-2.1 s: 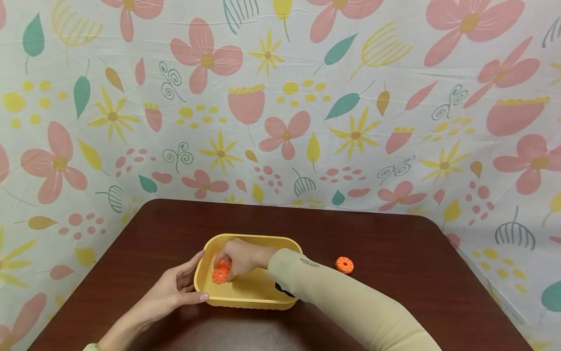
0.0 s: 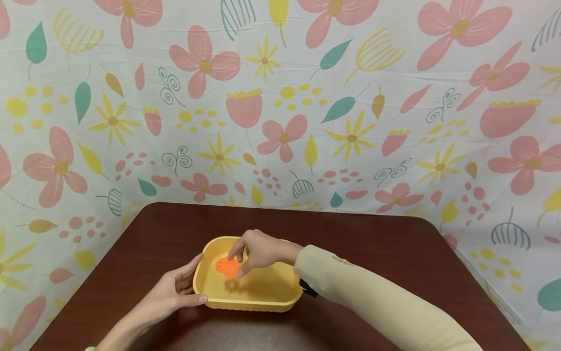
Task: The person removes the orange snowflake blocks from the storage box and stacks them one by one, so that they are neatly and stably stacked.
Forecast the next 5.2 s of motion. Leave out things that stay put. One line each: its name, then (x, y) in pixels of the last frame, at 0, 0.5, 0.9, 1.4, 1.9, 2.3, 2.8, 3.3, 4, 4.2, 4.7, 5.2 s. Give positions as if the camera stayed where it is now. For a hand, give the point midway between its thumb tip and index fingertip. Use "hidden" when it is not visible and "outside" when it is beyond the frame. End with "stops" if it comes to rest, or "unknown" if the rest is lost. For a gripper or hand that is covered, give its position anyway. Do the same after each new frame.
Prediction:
orange snowflake block: (231, 269) (252, 262) (266, 261) (278, 261) (297, 256) (314, 253) (333, 256) (343, 261) stops
right hand: (242, 269) (262, 263) (276, 261) (288, 262) (307, 258) (325, 255) (344, 257) (355, 260) stops

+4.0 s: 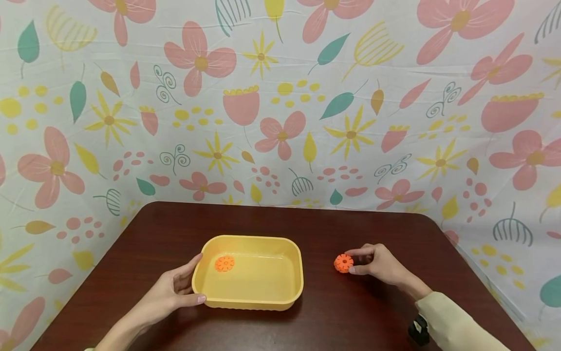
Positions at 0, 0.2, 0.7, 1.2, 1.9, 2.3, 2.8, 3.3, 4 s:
right hand: (356, 261) (356, 261) (355, 262) (355, 262) (352, 260) (335, 260) (303, 260) (270, 263) (249, 260)

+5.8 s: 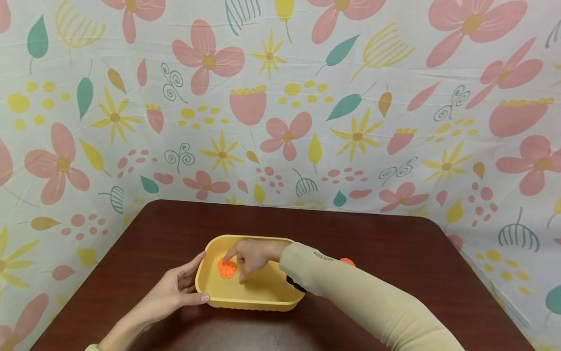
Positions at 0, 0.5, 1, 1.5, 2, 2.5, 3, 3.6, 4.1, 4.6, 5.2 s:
orange snowflake block: (228, 269) (228, 271) (225, 274) (225, 276) (225, 275) (226, 275) (229, 271) (246, 265) (266, 261) (286, 258) (318, 256)
right hand: (240, 272) (238, 271) (235, 274) (234, 277) (234, 275) (234, 276) (239, 272) (256, 266) (275, 262) (296, 259) (329, 258)

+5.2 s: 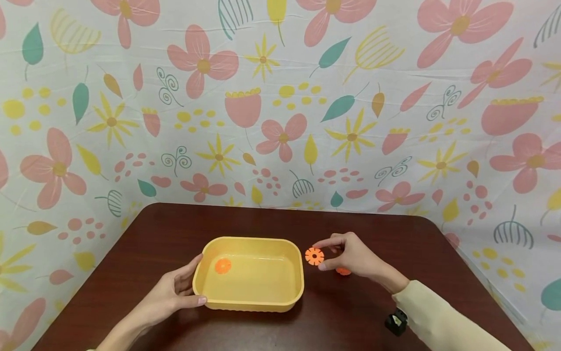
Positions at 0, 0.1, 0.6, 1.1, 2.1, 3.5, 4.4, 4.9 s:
orange snowflake block: (315, 256) (321, 257) (343, 260) stops
right hand: (325, 258) (331, 257) (354, 260) (357, 263) (355, 264) (344, 258) (280, 263) (256, 268)

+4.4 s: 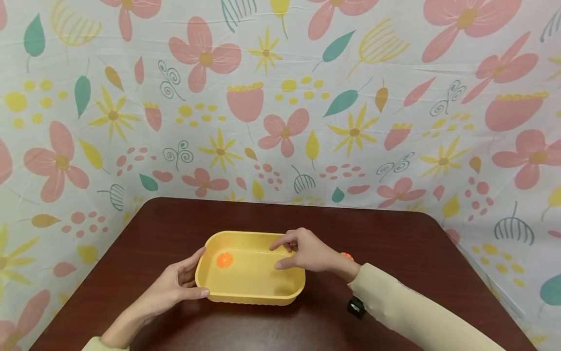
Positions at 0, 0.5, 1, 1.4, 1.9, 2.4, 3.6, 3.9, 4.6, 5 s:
orange snowflake block: (225, 260) (225, 260) (225, 260) (225, 260) (225, 260) (225, 260) (224, 269) stops
right hand: (282, 258) (258, 263) (248, 258) (240, 261) (238, 263) (238, 265) (235, 269) stops

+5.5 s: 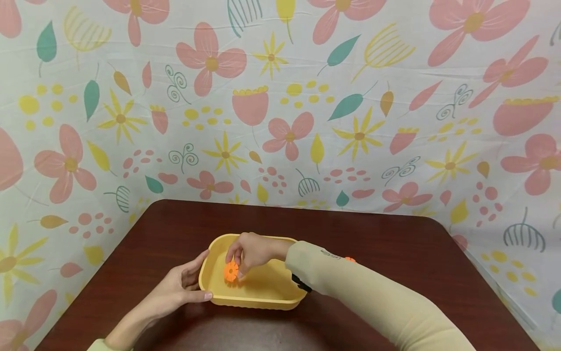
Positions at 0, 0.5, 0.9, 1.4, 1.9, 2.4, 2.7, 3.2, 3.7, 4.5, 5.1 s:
orange snowflake block: (231, 271) (238, 268) (248, 266) (266, 263) (285, 262) (303, 260) (313, 260) (329, 258) (345, 258) (352, 263) (351, 263)
right hand: (242, 272) (249, 269) (258, 267) (276, 264) (296, 263) (313, 262) (323, 260) (339, 259) (356, 259) (364, 263) (363, 264)

